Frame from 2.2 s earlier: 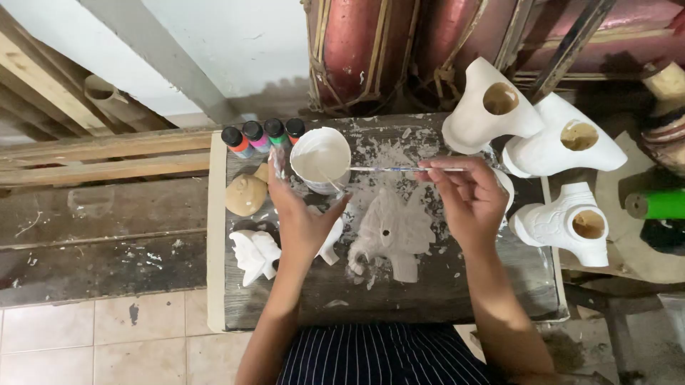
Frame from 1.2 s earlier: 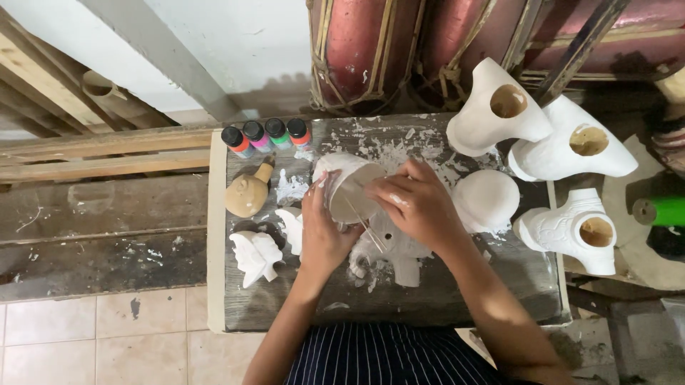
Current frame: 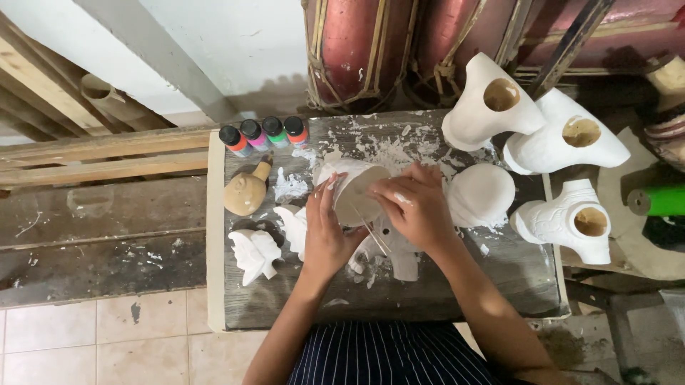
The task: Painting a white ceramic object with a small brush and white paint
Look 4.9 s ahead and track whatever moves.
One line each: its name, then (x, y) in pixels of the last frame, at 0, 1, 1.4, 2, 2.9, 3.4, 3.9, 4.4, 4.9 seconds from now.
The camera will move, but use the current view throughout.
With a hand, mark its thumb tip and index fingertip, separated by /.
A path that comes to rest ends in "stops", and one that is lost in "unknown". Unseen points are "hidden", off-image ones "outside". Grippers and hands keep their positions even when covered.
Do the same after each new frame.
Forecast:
white paint cup: (354, 190) (332, 171) stops
left hand: (371, 220)/(332, 178) (354, 196)/(291, 152) (341, 215)/(291, 211) (376, 273)/(349, 248) (383, 278)/(362, 249) (384, 282)/(362, 249) (383, 279)/(362, 248) (389, 279)/(368, 247) (389, 281)/(370, 248)
right hand: (373, 190)/(372, 189) (500, 220)/(493, 225) (487, 223)/(484, 226) (491, 227)/(485, 228) (496, 224)/(490, 226) (501, 227)/(494, 229) (504, 227)/(496, 229) (500, 217)/(492, 218) (493, 216)/(483, 213)

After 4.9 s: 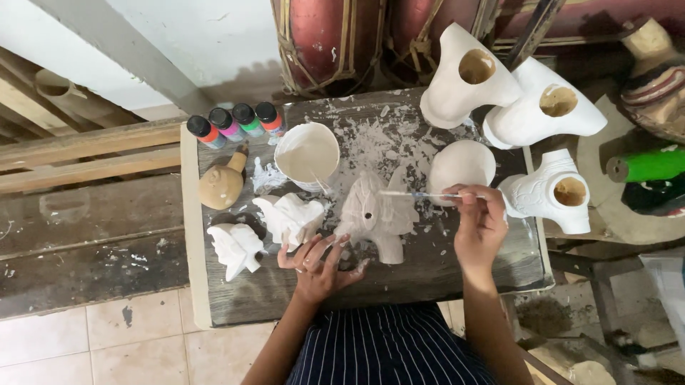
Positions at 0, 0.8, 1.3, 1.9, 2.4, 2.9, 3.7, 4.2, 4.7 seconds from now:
small paintbrush: (430, 195) (429, 193) (425, 185) (429, 190) (436, 198) (434, 201) (434, 219) (442, 214) (441, 221)
right hand: (470, 194)/(461, 192) (471, 191)/(462, 191) (464, 184)/(454, 185) (466, 185)/(458, 185) (480, 190)/(472, 190) (479, 197)/(471, 197) (480, 208)/(471, 210) (488, 209)/(478, 210) (486, 209)/(477, 213)

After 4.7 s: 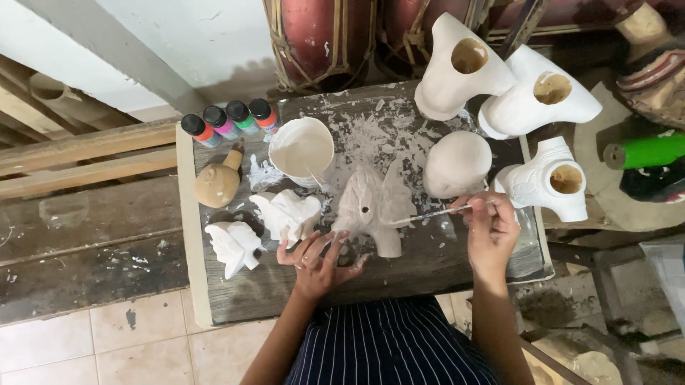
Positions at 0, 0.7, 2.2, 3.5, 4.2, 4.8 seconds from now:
small paintbrush: (438, 213) (430, 214) (422, 192) (421, 190) (412, 192) (408, 191)
right hand: (482, 199)/(474, 204) (468, 200)/(461, 203) (465, 183)/(456, 185) (457, 179)/(451, 182) (448, 178)/(439, 181) (441, 186)/(433, 185)

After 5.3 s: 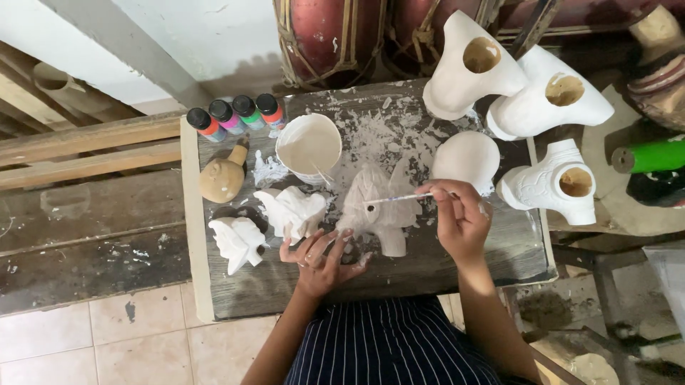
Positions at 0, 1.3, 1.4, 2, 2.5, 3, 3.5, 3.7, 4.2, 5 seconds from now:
small paintbrush: (409, 197) (401, 175) (401, 170) (402, 173) (404, 169) (394, 180) (392, 189) (399, 178) (395, 200) (394, 206)
right hand: (439, 191)/(430, 190) (431, 165)/(423, 167) (433, 162)/(425, 165) (430, 164)/(421, 165) (436, 160)/(427, 162) (413, 172)/(406, 172) (418, 172)/(412, 174) (427, 167)/(418, 170) (419, 182)/(413, 185) (421, 188)/(412, 188)

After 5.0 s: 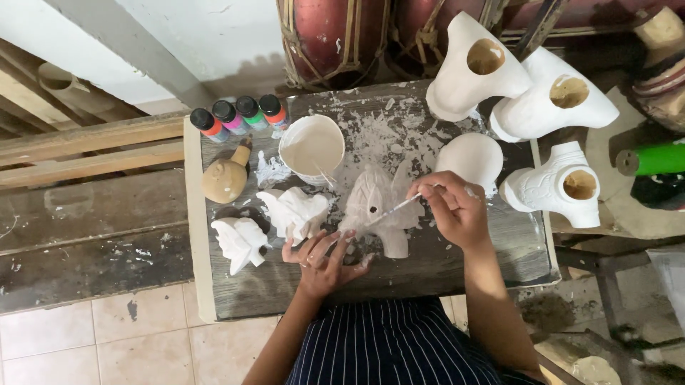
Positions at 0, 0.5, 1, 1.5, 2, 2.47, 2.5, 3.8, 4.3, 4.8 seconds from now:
small paintbrush: (397, 207) (399, 192) (392, 209) (390, 208) (403, 195) (408, 180) (408, 183) (412, 175) (409, 165) (399, 199)
right hand: (424, 190)/(416, 190) (424, 180)/(418, 181) (417, 186)/(412, 189) (412, 189)/(406, 193) (422, 184)/(415, 186) (438, 172)/(430, 175) (437, 172)/(430, 175) (442, 164)/(435, 167) (435, 158)/(427, 158) (424, 178)/(417, 181)

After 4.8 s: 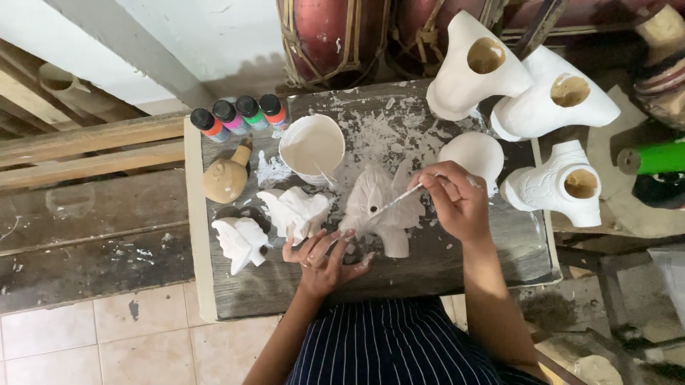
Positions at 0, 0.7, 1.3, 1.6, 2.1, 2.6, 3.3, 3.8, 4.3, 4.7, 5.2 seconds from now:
small paintbrush: (399, 199) (411, 189) (427, 184) (428, 190) (433, 182) (431, 204) (439, 194) (445, 184) (448, 184) (451, 179) (448, 178)
right hand: (424, 177)/(417, 180) (438, 179)/(427, 178) (467, 173)/(457, 178) (465, 177)/(455, 182) (473, 172)/(464, 176) (465, 183)/(459, 188) (475, 178)/(469, 183) (492, 176)/(484, 180) (499, 176)/(488, 181) (502, 174)/(493, 177) (498, 172)/(488, 175)

